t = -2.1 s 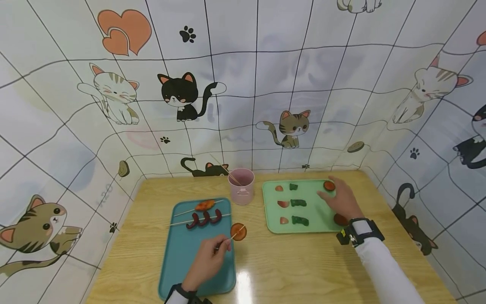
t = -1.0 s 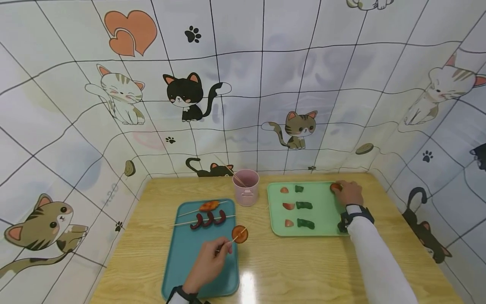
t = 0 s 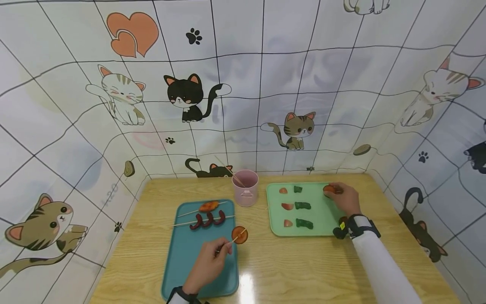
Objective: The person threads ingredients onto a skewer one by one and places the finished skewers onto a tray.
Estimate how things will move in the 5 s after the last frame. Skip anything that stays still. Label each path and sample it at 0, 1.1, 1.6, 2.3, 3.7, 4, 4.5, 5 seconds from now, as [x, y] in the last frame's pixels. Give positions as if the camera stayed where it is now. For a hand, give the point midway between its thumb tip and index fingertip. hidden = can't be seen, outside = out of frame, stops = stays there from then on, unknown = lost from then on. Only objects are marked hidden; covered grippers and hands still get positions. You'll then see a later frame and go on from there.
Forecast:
bamboo skewer with mushroom cap: [240, 235] [244, 238] [249, 240] stops
brown mushroom cap: [330, 190] [305, 200] [294, 209] [290, 212] [289, 214] [282, 219] [265, 232] [262, 232]
left hand: [235, 249] [239, 252] [243, 255] stops
right hand: [331, 188] [307, 195] [298, 204] [295, 207] [293, 209] [285, 215] [269, 229] [267, 229]

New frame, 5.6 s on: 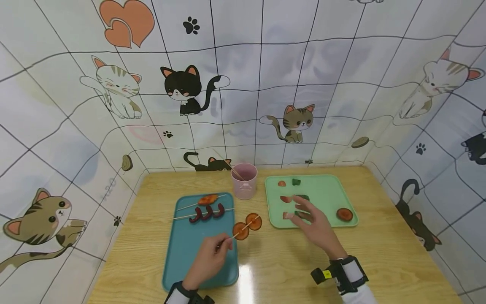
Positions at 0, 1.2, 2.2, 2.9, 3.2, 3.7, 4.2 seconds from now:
brown mushroom cap: [345, 215] [343, 214] [338, 208] [315, 198] [306, 199] [292, 202] [287, 206]
right hand: [294, 206] [347, 211] [339, 209] [320, 196] [311, 196] [297, 201] [292, 204]

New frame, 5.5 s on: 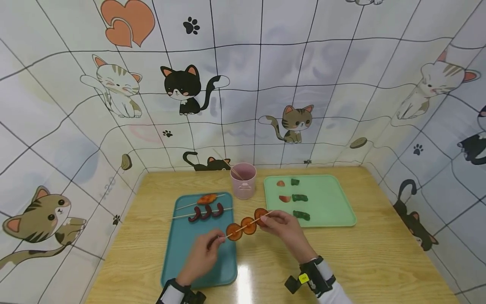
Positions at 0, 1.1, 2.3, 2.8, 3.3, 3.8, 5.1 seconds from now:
bamboo skewer with mushroom cap: [235, 232] [198, 228] [195, 228] [195, 230] [190, 232] stops
brown mushroom cap: [248, 225] [211, 223] [207, 227] stops
brown mushroom cap: [261, 216] [224, 220] [221, 224] stops
left hand: [229, 241] [189, 231] [185, 232] [186, 233] [189, 228] [203, 209] [240, 179]
right hand: [266, 217] [241, 240] [236, 248] [236, 248] [237, 241] [247, 217] [244, 168]

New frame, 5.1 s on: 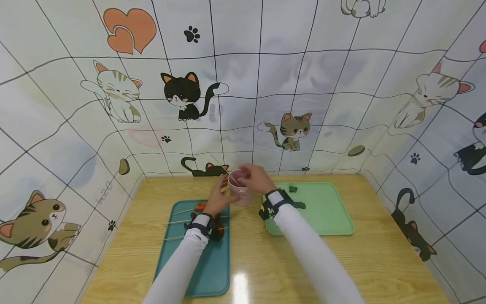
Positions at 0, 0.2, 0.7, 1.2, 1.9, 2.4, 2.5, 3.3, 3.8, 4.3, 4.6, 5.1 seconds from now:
thin bamboo skewer: hidden hidden hidden hidden [247, 171] [279, 160] [279, 168] [272, 204] [268, 213] [258, 217] [248, 212] [241, 211]
left hand: [238, 185] [240, 185] [240, 184] [240, 184] [240, 184] [235, 184] [237, 187] [256, 225] [253, 237] [244, 239] [234, 237] [225, 238]
right hand: [242, 174] [239, 176] [236, 179] [237, 178] [251, 164] [271, 170] [273, 176] [260, 218] [257, 226] [255, 226] [265, 219] [297, 209]

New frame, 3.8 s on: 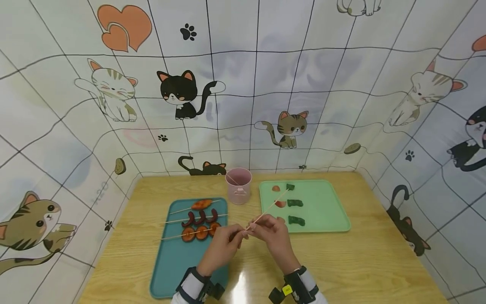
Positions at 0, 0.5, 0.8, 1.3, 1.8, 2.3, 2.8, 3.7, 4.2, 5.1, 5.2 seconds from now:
thin bamboo skewer: [266, 211] [256, 215] [245, 210] [239, 210] [241, 213] [243, 217] [243, 219] [255, 225] stops
green pepper piece: [296, 220] [296, 220] [296, 220] [296, 220] [295, 221] [295, 220] [294, 214] [284, 204] [281, 205] [277, 208] [277, 208]
left hand: [251, 235] [242, 237] [232, 235] [223, 237] [224, 240] [226, 243] [227, 245] [237, 250] stops
right hand: [254, 224] [253, 224] [263, 217] [294, 207] [298, 218] [298, 221] [296, 214] [288, 202] [286, 204] [283, 206] [282, 207]

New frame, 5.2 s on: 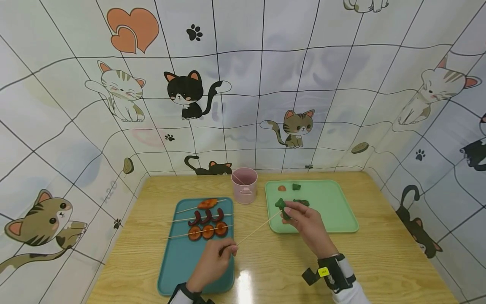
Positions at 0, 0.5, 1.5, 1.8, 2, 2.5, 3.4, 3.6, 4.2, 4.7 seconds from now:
thin bamboo skewer: [259, 226] [257, 230] [259, 231] [259, 230] [259, 230] [265, 223] [266, 222] [265, 222] [253, 218] [249, 219]
green pepper piece: [283, 208] [280, 211] [279, 213] [279, 212] [277, 214] [252, 231] [251, 233] [249, 233] [240, 231] [236, 231]
left hand: [240, 251] [239, 252] [241, 251] [241, 251] [241, 252] [248, 248] [248, 245] [247, 244] [236, 243] [233, 243]
right hand: [288, 206] [286, 211] [283, 215] [283, 211] [280, 215] [257, 231] [254, 228] [256, 226] [287, 203] [302, 196]

